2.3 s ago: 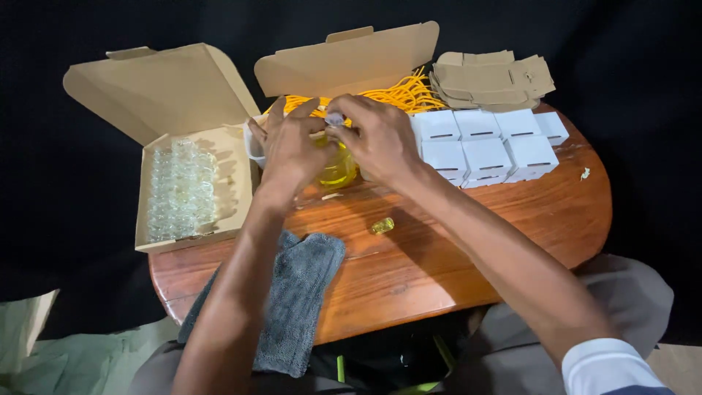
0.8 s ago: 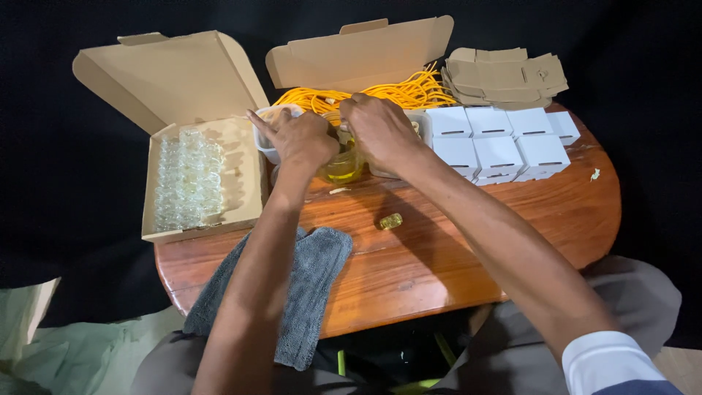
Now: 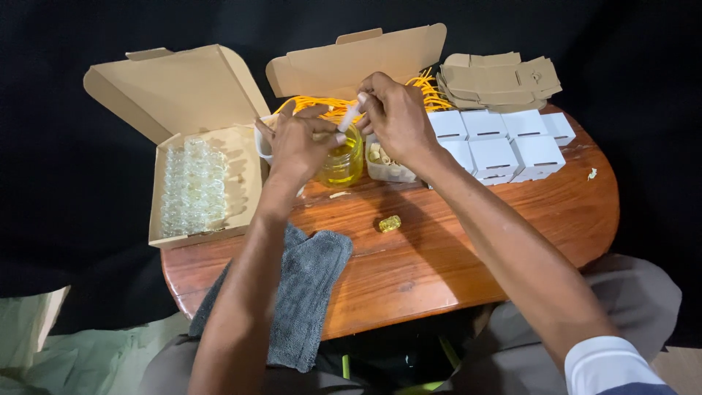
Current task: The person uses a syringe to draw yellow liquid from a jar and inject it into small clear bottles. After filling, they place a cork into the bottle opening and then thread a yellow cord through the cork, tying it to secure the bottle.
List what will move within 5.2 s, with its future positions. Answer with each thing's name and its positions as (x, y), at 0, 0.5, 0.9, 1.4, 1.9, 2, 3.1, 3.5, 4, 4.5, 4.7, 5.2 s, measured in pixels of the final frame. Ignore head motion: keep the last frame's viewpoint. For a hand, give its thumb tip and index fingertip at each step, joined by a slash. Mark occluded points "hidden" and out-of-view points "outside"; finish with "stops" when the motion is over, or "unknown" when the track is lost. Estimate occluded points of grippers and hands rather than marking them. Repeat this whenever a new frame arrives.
plastic syringe: (350, 116) (412, 136) (424, 202) (426, 209) (424, 210) (423, 211) (421, 214) (422, 215) (419, 218) stops
small glass bottle of yellow liquid: (389, 224) (389, 224) (391, 222) (405, 242) stops
left hand: (342, 138)/(339, 131) (381, 210)/(372, 196) (393, 231)/(388, 219) (414, 249)/(404, 236) stops
right hand: (363, 95)/(355, 97) (403, 136)/(417, 100) (431, 192)/(439, 162) (427, 208)/(433, 175) (424, 211)/(430, 177) (424, 211)/(429, 177) (423, 213)/(427, 181) (423, 215)/(429, 183) (425, 218)/(427, 189) stops

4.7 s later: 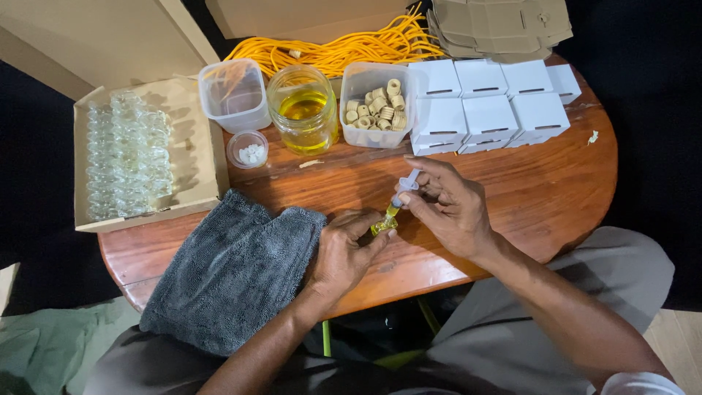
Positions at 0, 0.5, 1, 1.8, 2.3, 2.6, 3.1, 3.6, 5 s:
plastic syringe: (400, 196) (400, 196) (400, 197) (400, 198) (399, 199) (399, 200) (399, 201) (414, 184) (459, 171)
small glass bottle of yellow liquid: (384, 226) (383, 226) (384, 225) (384, 224) (383, 224) (384, 223) (382, 222) (362, 197) (354, 180)
gray cloth: (231, 273) (231, 273) (231, 273) (231, 273) (231, 273) (231, 273) (231, 273) (231, 273) (329, 270)
left hand: (392, 232)/(387, 215) (392, 231)/(387, 215) (391, 231)/(386, 214) (392, 230)/(385, 214) (391, 231)/(384, 214) (392, 231)/(385, 214) (392, 229)/(383, 214) (366, 205)/(364, 190) (408, 230)/(418, 202)
right hand: (409, 196)/(411, 162) (410, 195)/(411, 161) (408, 196)/(409, 164) (408, 194)/(405, 166) (406, 194)/(404, 168) (405, 194)/(403, 168) (399, 198)/(400, 177) (424, 174)/(426, 153) (466, 161)/(473, 140)

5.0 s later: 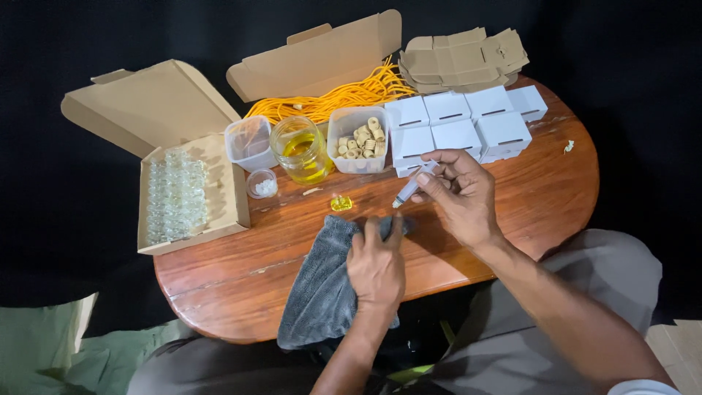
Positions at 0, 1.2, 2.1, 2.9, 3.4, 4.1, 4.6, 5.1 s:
plastic syringe: (412, 185) (363, 187) (292, 153) (263, 149) (251, 147) stops
small glass bottle of yellow liquid: (341, 202) (340, 203) (343, 216) (342, 214) (336, 212) hidden hidden hidden
gray cloth: (327, 280) (229, 287) stops
left hand: (391, 241)/(397, 217) (355, 231)/(337, 193) (347, 224)/(336, 223) (345, 222)/(341, 217) (345, 220)/(341, 202) (339, 232)/(334, 219) (339, 223)/(327, 212) (336, 229)/(330, 221)
right hand: (419, 178)/(424, 160) (370, 184)/(370, 161) (288, 152)/(284, 136) (243, 130)/(228, 121) (359, 115)/(358, 118) (258, 187)/(252, 191) (257, 184)/(263, 195) (251, 179)/(250, 189)

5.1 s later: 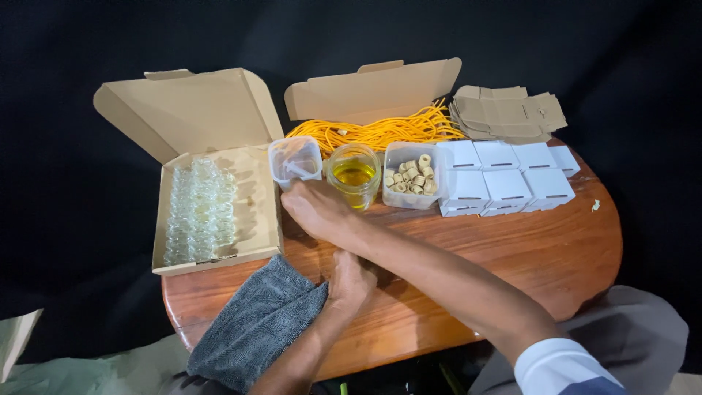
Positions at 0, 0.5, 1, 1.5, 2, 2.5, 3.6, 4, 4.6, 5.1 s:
small glass bottle of yellow liquid: hidden (395, 250) (392, 256) (393, 255) (396, 254) (397, 257) (375, 240) (379, 245) (380, 244) (374, 236)
small white plastic stopper: hidden (411, 239) (402, 248) (401, 251) (398, 246) (399, 246) (378, 237) (381, 242) (381, 241) (375, 235)
left hand: (373, 263)/(361, 253) (399, 260)/(396, 243) (402, 265)/(398, 247) (403, 264)/(401, 253) (401, 260)/(400, 254) (411, 264)/(405, 256) (385, 250)/(379, 236) (386, 249)/(381, 235) (387, 251)/(382, 236) (377, 239)/(374, 227)
right hand: (298, 202)/(294, 212) (412, 236)/(407, 231) (404, 245)/(401, 243) (405, 248)/(402, 245) (397, 270)/(398, 244) (398, 267)/(403, 250) (484, 333)/(487, 348) (435, 170)/(430, 169) (417, 170)/(409, 162) (419, 177)/(410, 164)

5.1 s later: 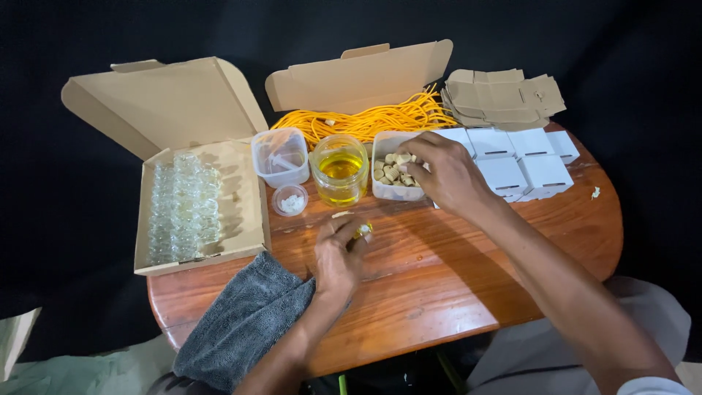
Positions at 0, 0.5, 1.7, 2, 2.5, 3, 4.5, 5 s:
small glass bottle of yellow liquid: (363, 230) (349, 216) stops
small white plastic stopper: (364, 229) (346, 213) stops
wooden cork cap: (405, 160) (399, 208) (388, 258) (387, 258) (380, 252) (385, 257) (397, 274) (397, 280)
single yellow cord: hidden hidden hidden (315, 119) (361, 58) (405, 250) (489, 235) (484, 242)
left hand: (367, 233)/(364, 221) (365, 236)/(340, 231) (392, 263)/(396, 247) (390, 264)/(394, 249) (383, 257)/(385, 249) (383, 263)/(389, 239) (402, 284)/(401, 265) (408, 293)/(398, 273)
right hand: (407, 168)/(397, 155) (407, 212)/(396, 203) (320, 124)/(310, 126) (314, 120)/(303, 116) (355, 41)/(355, 44) (424, 246)/(410, 242) (497, 243)/(490, 243) (429, 276)/(424, 273)

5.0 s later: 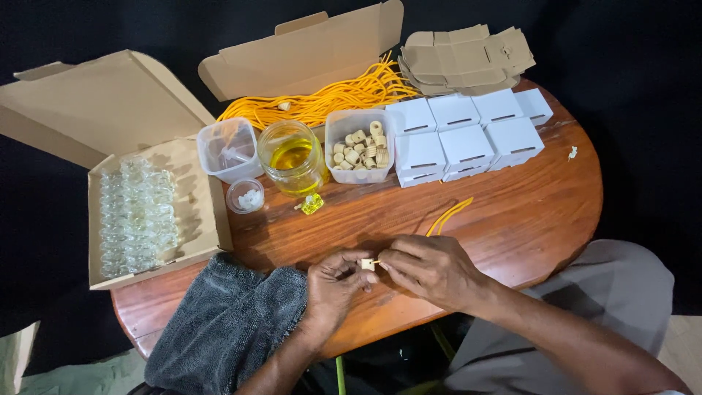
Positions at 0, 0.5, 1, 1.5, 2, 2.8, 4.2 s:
wooden cork cap: (367, 264) (372, 265) (370, 261) (370, 260) (371, 261) (375, 261) (381, 245)
single yellow cord: (444, 219) (442, 218) (444, 217) (445, 214) (442, 216) (436, 215) (395, 247)
left hand: (379, 277)/(369, 257) (373, 271)/(374, 254) (377, 271)/(372, 252) (378, 272)/(373, 252) (377, 272)/(371, 255) (372, 266)/(378, 255) (320, 243)/(322, 247)
right hand: (388, 262)/(384, 258) (386, 262)/(392, 265) (387, 258)/(376, 252) (388, 254)/(385, 252) (384, 259)/(384, 257) (383, 263)/(378, 252) (388, 249)/(381, 242)

